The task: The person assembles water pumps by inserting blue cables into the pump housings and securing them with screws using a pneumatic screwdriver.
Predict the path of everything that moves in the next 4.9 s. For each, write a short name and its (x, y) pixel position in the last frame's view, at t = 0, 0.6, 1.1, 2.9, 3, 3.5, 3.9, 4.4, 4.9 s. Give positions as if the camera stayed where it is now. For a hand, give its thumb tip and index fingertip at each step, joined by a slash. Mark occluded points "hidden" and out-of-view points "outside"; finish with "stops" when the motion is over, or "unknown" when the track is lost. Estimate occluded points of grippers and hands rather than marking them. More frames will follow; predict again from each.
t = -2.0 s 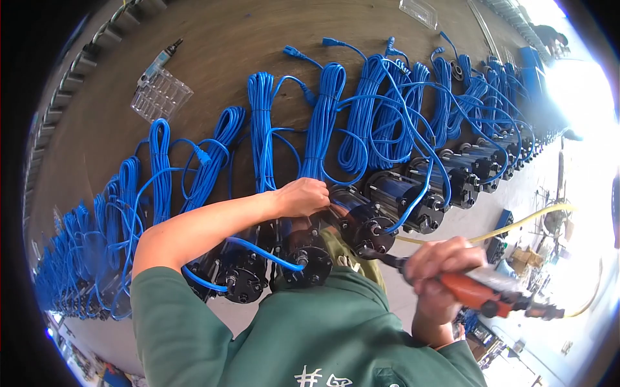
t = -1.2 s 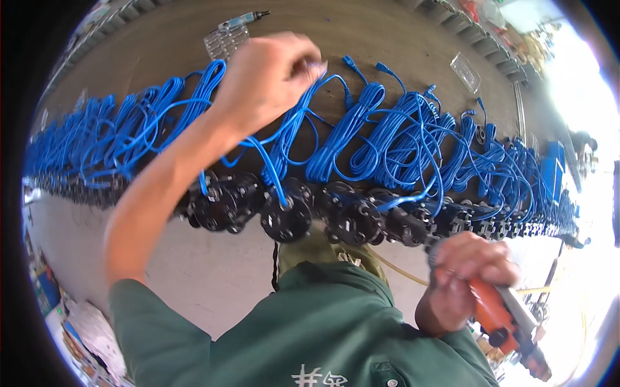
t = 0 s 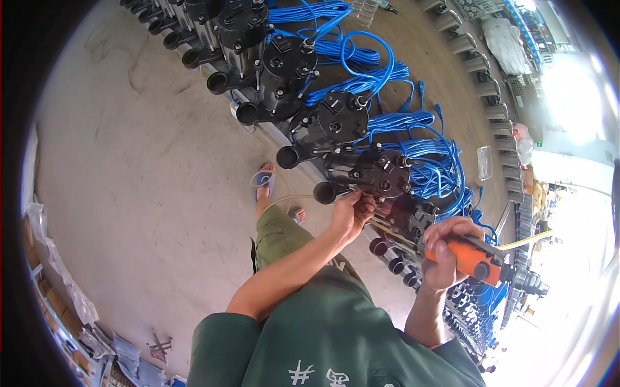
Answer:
orange pneumatic screwdriver: (477, 259) (444, 226) (417, 195) (476, 211) (476, 196) (442, 143) (518, 294) (450, 246) (480, 271)
yellow air hose: (538, 237) (555, 226) (557, 184) (575, 212) (575, 211) (560, 156) (557, 299) (555, 250) (552, 280)
left hand: (357, 193)/(365, 193) (353, 194)/(357, 199) (361, 191)/(343, 150) (361, 195)/(355, 145) (362, 194)/(355, 144) (350, 204)/(346, 176) (355, 209)/(354, 201) (354, 205)/(355, 200) (374, 206)/(376, 202)
right hand: (441, 242)/(459, 228) (410, 208)/(424, 199) (377, 176)/(387, 164) (427, 184)/(437, 168) (429, 167)/(441, 153) (409, 127)/(422, 112) (492, 261)/(522, 244) (426, 233)/(439, 219) (462, 252)/(477, 241)

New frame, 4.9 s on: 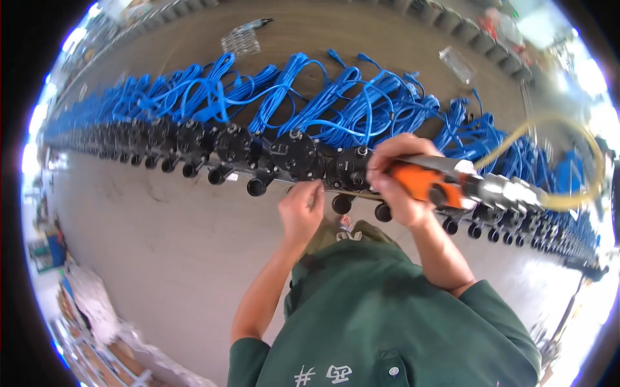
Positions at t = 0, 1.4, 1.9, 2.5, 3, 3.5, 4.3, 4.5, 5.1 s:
orange pneumatic screwdriver: (426, 183) (422, 163) (441, 149) (373, 152) (407, 149) (469, 208) (435, 185) (434, 180) (419, 182)
yellow air hose: (562, 120) (556, 136) (544, 104) (513, 79) (514, 76) (533, 162) (374, 215) (373, 212) (499, 109)
left hand: (320, 185)/(319, 180) (353, 179)/(354, 172) (333, 170)/(331, 167) (336, 170)/(335, 167) (297, 58)/(295, 57) (361, 194)/(367, 196) (363, 188)/(368, 184) stops
right hand: (378, 177)/(382, 153) (392, 145)/(401, 137) (401, 141)/(420, 129) (343, 140)/(346, 127) (362, 139)/(356, 121) (426, 212)/(432, 174) (401, 185)/(406, 153) (400, 181)/(405, 151) (386, 185)/(391, 168)

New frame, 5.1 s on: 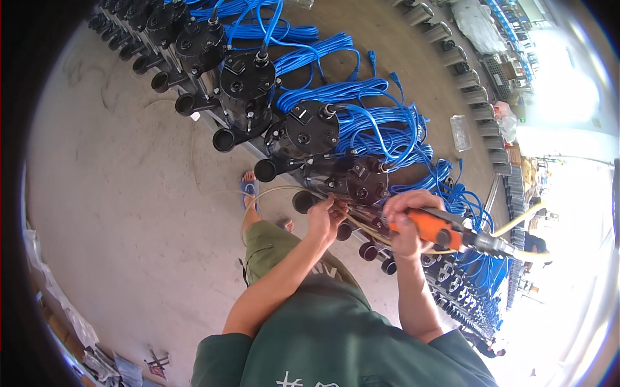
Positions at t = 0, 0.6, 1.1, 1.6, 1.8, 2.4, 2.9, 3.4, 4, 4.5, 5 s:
orange pneumatic screwdriver: (433, 227) (393, 192) (442, 200) (431, 168) (431, 199) (477, 204) (433, 152) (514, 325) (443, 237) (463, 267) (502, 313)
yellow air hose: (533, 210) (556, 175) (567, 207) (537, 160) (548, 201) (567, 185) (555, 141) (467, 309) (555, 226) (550, 241) (521, 303)
left hand: (330, 199)/(338, 199) (325, 211)/(303, 186) (333, 199)/(313, 158) (332, 191)/(311, 174) (327, 194)/(308, 165) (342, 204)/(332, 149) (340, 206)/(333, 158) (336, 208)/(336, 202) (339, 207)/(340, 203) (348, 219)/(351, 214) (388, 198)/(387, 198)
right hand: (397, 214)/(413, 202) (355, 183)/(365, 165) (406, 184)/(413, 168) (410, 164)/(416, 155) (405, 187)/(410, 176) (425, 179)/(439, 160) (399, 141)/(409, 121) (494, 307)/(520, 293) (412, 229)/(423, 215) (435, 255)/(445, 243) (486, 294)/(496, 293)

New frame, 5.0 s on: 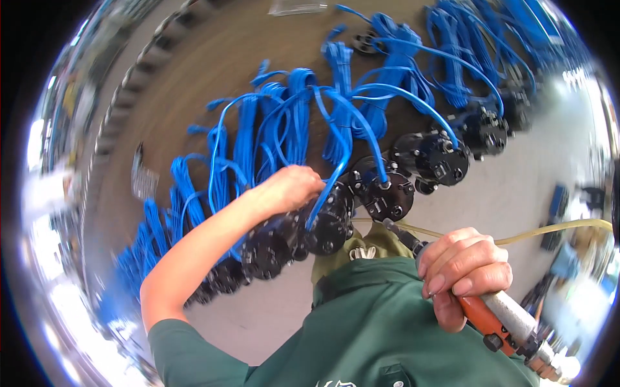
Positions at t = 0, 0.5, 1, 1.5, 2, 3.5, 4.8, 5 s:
orange pneumatic screwdriver: (494, 319) (456, 306) (386, 248) (369, 239) (319, 326) (477, 362) (374, 262) (367, 253)
yellow air hose: (586, 223) (574, 222) (576, 143) (560, 135) (403, 175) (493, 383) (441, 333) (412, 301)
left hand: (315, 194)/(318, 191) (325, 191)/(327, 191) (329, 193)/(330, 191) (314, 197)/(315, 192) (314, 206)/(310, 203) (345, 219)/(346, 217) (352, 197)/(353, 192) (350, 200)/(354, 197)
right hand: (433, 296)/(459, 286) (397, 273)/(420, 259) (345, 226)/(345, 211) (328, 217)/(334, 206) (300, 284)/(288, 269) (442, 334)/(448, 340) (349, 257)/(339, 249) (346, 252)/(334, 248)

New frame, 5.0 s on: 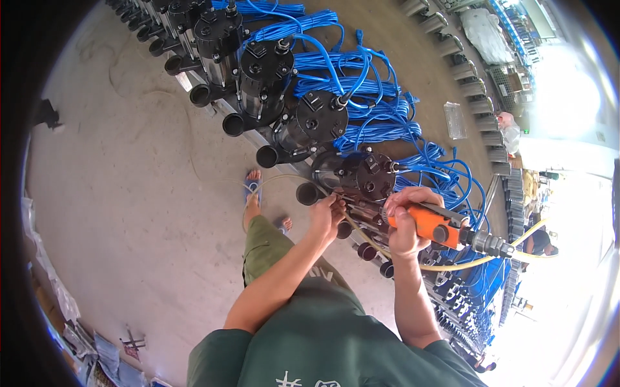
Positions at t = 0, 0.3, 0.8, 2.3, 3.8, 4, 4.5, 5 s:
orange pneumatic screwdriver: (433, 223) (433, 219) (441, 203) (433, 159) (431, 229) (470, 260) (480, 303) (479, 294)
yellow air hose: (540, 224) (546, 199) (561, 182) (555, 184) (542, 217) (552, 247) (512, 305) (511, 310)
left hand: (332, 195)/(338, 198) (295, 216)/(294, 225) (348, 200)/(329, 156) (348, 213)/(354, 155) (342, 209)/(343, 203) (349, 221)/(352, 215) (391, 194)/(397, 196) (370, 205)/(370, 205)
right hand: (398, 209)/(415, 197) (397, 206)/(410, 188) (392, 185)/(400, 165) (403, 139)/(419, 128) (400, 220)/(410, 207) (438, 244)/(451, 229) (466, 277)/(477, 276) (462, 265)/(476, 262)

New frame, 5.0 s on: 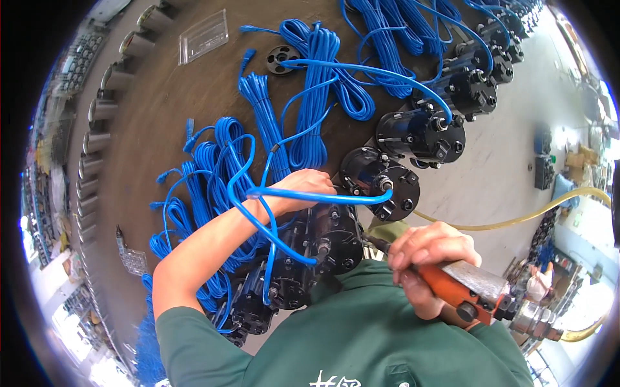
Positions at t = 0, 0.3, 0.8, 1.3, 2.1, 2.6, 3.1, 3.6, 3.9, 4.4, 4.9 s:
orange pneumatic screwdriver: (463, 288) (396, 271) (391, 262) (386, 260) (330, 306) (321, 269) (342, 308) (333, 295) (398, 301) (390, 271) (376, 248)
yellow air hose: (589, 192) (570, 202) (566, 191) (565, 192) (393, 351) (438, 220) hidden outside outside outside outside
left hand: (325, 198)/(326, 194) (329, 196)/(328, 194) (336, 202)/(332, 194) (312, 214)/(315, 211) (314, 211)/(310, 210) (270, 211)/(266, 206) (335, 265)/(334, 258) (343, 188)/(343, 184) (346, 196)/(348, 192) (347, 199)/(349, 196) (349, 209)/(307, 235)
right hand: (401, 268)/(411, 254) (343, 251)/(345, 240) (339, 246)/(346, 224) (335, 243)/(337, 227) (302, 283)/(283, 281) (293, 269)/(280, 269) (318, 312)/(298, 319) (323, 296)/(296, 298) (373, 289)/(349, 294) (367, 272)/(353, 272) (354, 274)/(337, 277)

